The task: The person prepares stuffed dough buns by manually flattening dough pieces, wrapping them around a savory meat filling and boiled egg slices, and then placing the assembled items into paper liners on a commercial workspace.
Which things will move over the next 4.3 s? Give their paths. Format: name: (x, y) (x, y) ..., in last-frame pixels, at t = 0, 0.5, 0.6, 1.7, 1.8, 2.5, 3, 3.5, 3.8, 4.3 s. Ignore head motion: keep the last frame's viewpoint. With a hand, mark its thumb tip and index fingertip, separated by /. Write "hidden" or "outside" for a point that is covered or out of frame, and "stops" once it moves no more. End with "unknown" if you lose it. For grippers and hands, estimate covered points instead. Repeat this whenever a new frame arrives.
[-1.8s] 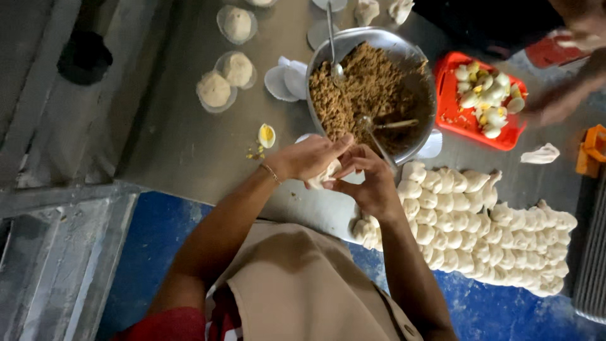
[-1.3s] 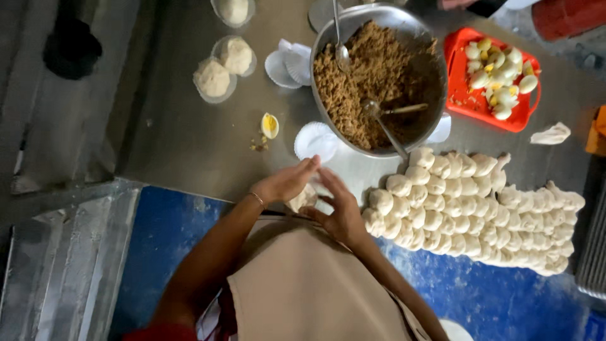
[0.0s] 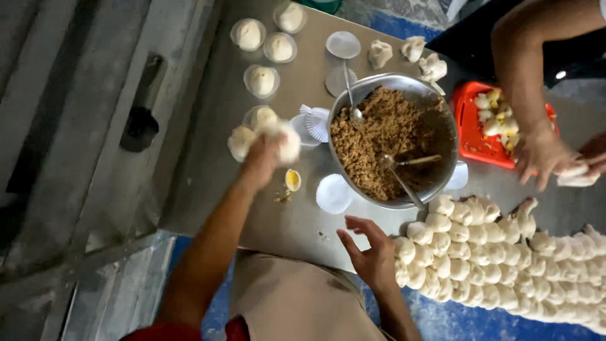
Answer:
stuffed white dough bun: (282, 143) (306, 87) (310, 75) (295, 89) stops
white dough piece: (403, 250) (403, 250) (403, 250) (403, 250) (403, 250) (397, 242) (402, 253) (419, 243) (383, 221) (389, 255)
left hand: (286, 135)/(285, 131) (315, 82)/(305, 71) (309, 81)/(302, 72) (325, 229)/(322, 222) (341, 240)/(339, 232) (399, 254)/(391, 229) (366, 221)/(385, 204) (315, 222)/(337, 157) (343, 166)/(397, 167) (371, 208)/(401, 165)
right hand: (337, 231)/(346, 214) (343, 239)/(350, 229) (352, 236)/(359, 228) (446, 247)/(448, 236) (430, 244)/(420, 230) (450, 289)/(450, 283) (403, 246)/(398, 233) (357, 250)/(360, 199) (357, 248)/(380, 167) (402, 231)/(389, 131)

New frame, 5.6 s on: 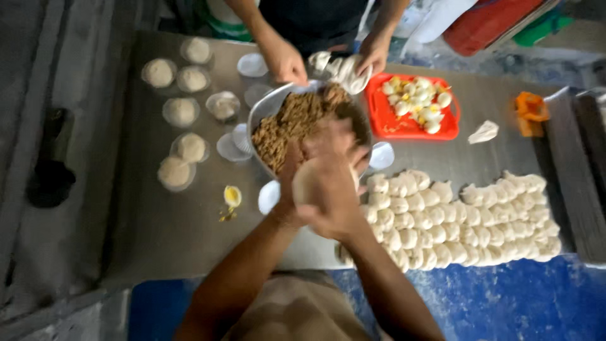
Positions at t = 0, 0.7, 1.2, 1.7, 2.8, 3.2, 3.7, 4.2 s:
white dough piece: (320, 184) (311, 238) (282, 193) (270, 196) (277, 185) (280, 180) (287, 171) (268, 174)
metal spoon: (329, 166) (329, 166) (329, 166) (327, 169) (317, 171) (325, 168) (299, 170) (329, 164)
left hand: (282, 162)/(319, 134) (320, 231)/(333, 187) (282, 197)/(287, 192) (263, 210)/(267, 186) (270, 187)/(276, 184) (275, 182)/(282, 177) (261, 164)/(286, 158) (259, 172)/(270, 170)
right hand: (321, 189)/(331, 139) (326, 219)/(307, 208) (302, 206)/(298, 189) (338, 180)/(331, 172) (329, 177)/(324, 172) (339, 175)/(335, 170) (323, 194)/(307, 176) (342, 177)/(333, 167)

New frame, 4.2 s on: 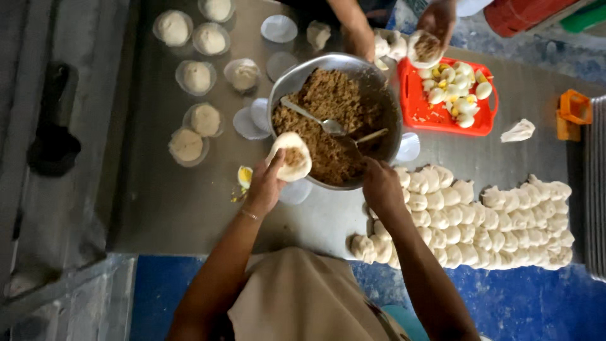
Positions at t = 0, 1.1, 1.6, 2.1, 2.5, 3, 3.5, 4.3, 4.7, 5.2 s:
white dough piece: (290, 157) (299, 157) (316, 154) (311, 150) (306, 136) (300, 137) (204, 167) (192, 184) (199, 186) (222, 183)
metal spoon: (358, 153) (354, 159) (349, 153) (348, 148) (344, 153) (356, 154) (344, 161) stops
boiled egg piece: (245, 176) (245, 176) (245, 176) (245, 176) (245, 176) (245, 176) (245, 176) (244, 166) (241, 165) (228, 191)
left hand: (280, 153)/(291, 149) (285, 149)/(299, 149) (295, 141)/(315, 140) (294, 134)/(313, 133) (293, 128)/(304, 123) (292, 129)/(299, 124) (183, 163)/(200, 153) (173, 180)/(188, 171) (182, 178)/(198, 172) (214, 175)/(230, 169)
right hand: (369, 170)/(362, 157) (365, 168)/(364, 161) (361, 172)/(358, 160) (362, 174)/(356, 159) (366, 180)/(354, 161) (381, 177)/(370, 162) (311, 176)/(307, 172) (250, 162)/(255, 159) (248, 160)/(252, 158) (226, 186)/(224, 175)

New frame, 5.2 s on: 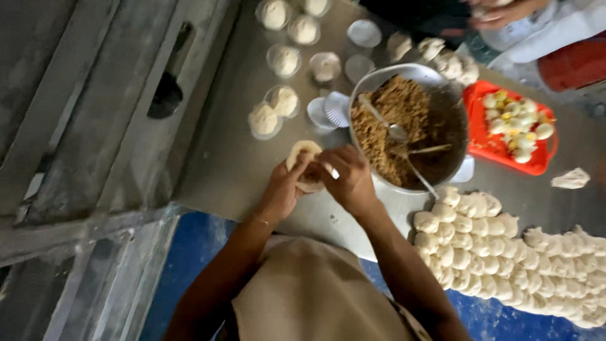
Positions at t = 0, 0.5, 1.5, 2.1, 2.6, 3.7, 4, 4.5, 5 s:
white dough piece: (307, 166) (352, 167) (397, 173) (397, 175) (397, 175) (399, 177) (398, 172) stops
boiled egg piece: (328, 170) (359, 164) (409, 176) (411, 176) hidden hidden hidden hidden hidden
left hand: (304, 156)/(314, 155) (353, 163)/(356, 153) (402, 175)/(407, 166) (408, 181)/(415, 170) (404, 182)/(411, 161) (408, 182)/(414, 167) (403, 171)/(408, 159) (399, 168)/(401, 152) (397, 167)/(406, 152)
right hand: (319, 167)/(321, 156) (375, 204)/(383, 168) (415, 191)/(417, 180) (415, 188)/(418, 168) (412, 190)/(417, 174) (412, 188)/(416, 172) (409, 183)/(419, 166) (410, 182)/(417, 162) (411, 181)/(415, 168)

